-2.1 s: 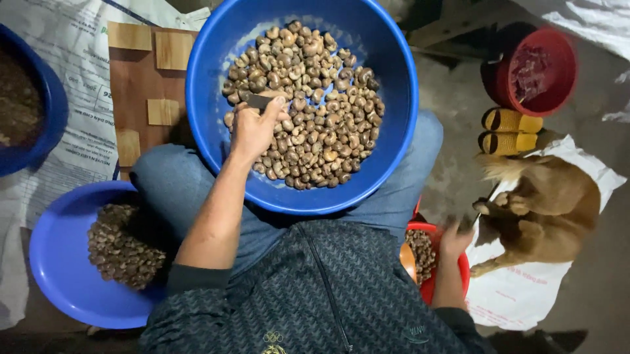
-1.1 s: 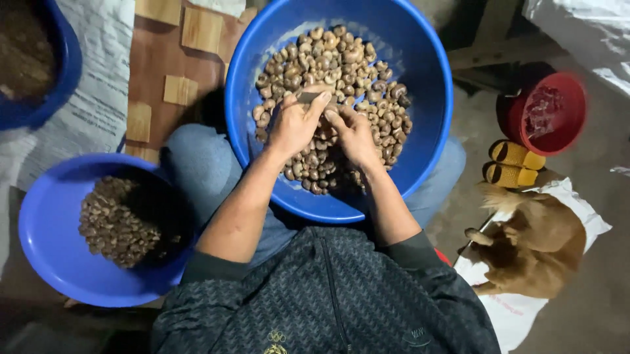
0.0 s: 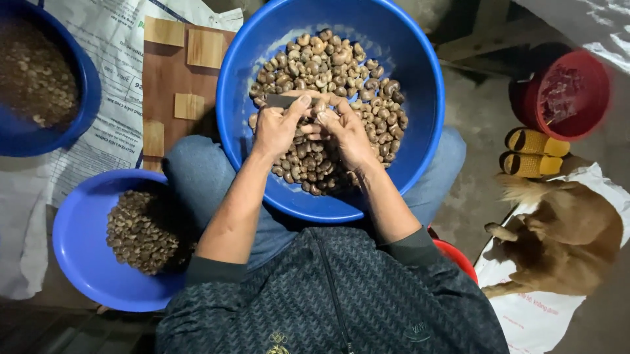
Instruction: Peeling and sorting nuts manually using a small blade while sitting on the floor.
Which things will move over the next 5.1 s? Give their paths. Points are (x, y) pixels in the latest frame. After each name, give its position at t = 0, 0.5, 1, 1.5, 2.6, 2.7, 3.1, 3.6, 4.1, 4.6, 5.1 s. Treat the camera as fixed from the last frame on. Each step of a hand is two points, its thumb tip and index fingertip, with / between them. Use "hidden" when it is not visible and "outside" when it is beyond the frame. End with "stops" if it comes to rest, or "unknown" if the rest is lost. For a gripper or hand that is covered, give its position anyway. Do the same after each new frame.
left hand: (306, 100)/(311, 96) (303, 96)/(305, 91) (313, 103)/(319, 98) (313, 107)/(321, 101) (310, 103)/(316, 97) (309, 103)/(316, 97) (311, 100)/(317, 94) (308, 98)/(313, 93) (315, 108)/(319, 102) (317, 110)/(322, 105) (312, 107)/(316, 102)

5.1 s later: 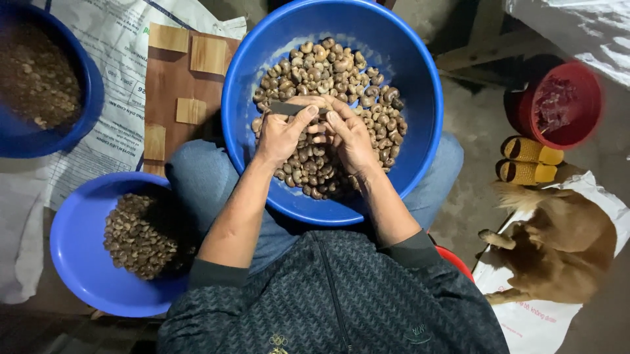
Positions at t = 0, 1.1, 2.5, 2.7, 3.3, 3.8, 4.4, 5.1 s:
small dark blade: (290, 109) (289, 108) (277, 101) (271, 98) (271, 97) (276, 96) (282, 103) (294, 108)
left hand: (315, 107)/(319, 103) (313, 105)/(319, 101) (299, 95)/(304, 93) (292, 93)/(297, 87) (294, 96)/(296, 86) (298, 95)/(302, 90) (303, 97)/(308, 95) (318, 110)/(324, 105)
right hand: (333, 114)/(326, 97) (327, 119)/(326, 95) (375, 127)/(391, 115) (476, 175)/(486, 171) (434, 258)/(435, 251) (386, 147)/(377, 118) (327, 128)/(336, 117) (325, 119)/(327, 100)

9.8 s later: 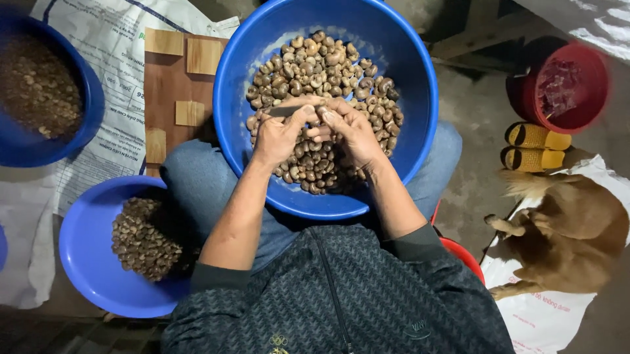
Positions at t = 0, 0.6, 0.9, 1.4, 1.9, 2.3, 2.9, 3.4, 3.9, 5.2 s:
small dark blade: (285, 111) (278, 106) (277, 105) (277, 108) (273, 103) (282, 103) (287, 109) (290, 115) (293, 118) (288, 123)
left hand: (314, 105)/(319, 99) (296, 101)/(302, 97) (300, 105)/(306, 101) (297, 108)/(303, 104) (292, 104)/(296, 94) (301, 103)/(304, 98) (307, 107)/(313, 104) (314, 111)/(319, 108) (319, 115)/(325, 109) (323, 118)/(329, 113)
right hand: (327, 113)/(320, 104) (410, 122)/(409, 113) (462, 185)/(460, 187) (464, 233)/(476, 232) (338, 156)/(340, 131) (328, 154)/(336, 143) (323, 118)/(326, 100) (323, 122)/(328, 103) (334, 118)/(330, 103) (332, 119)/(326, 103)

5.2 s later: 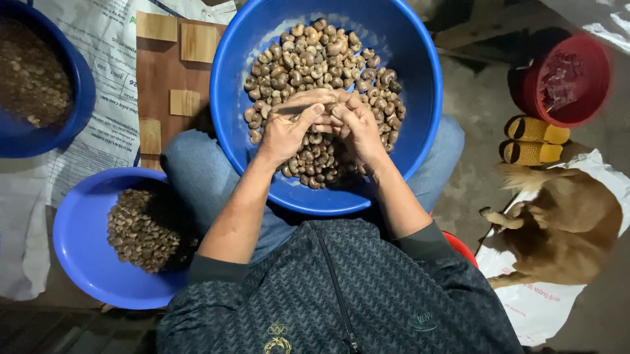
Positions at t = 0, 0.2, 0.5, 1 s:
right hand: (335, 107)/(329, 90) (337, 107)/(330, 94) (346, 108)/(336, 91) (348, 105)/(339, 98)

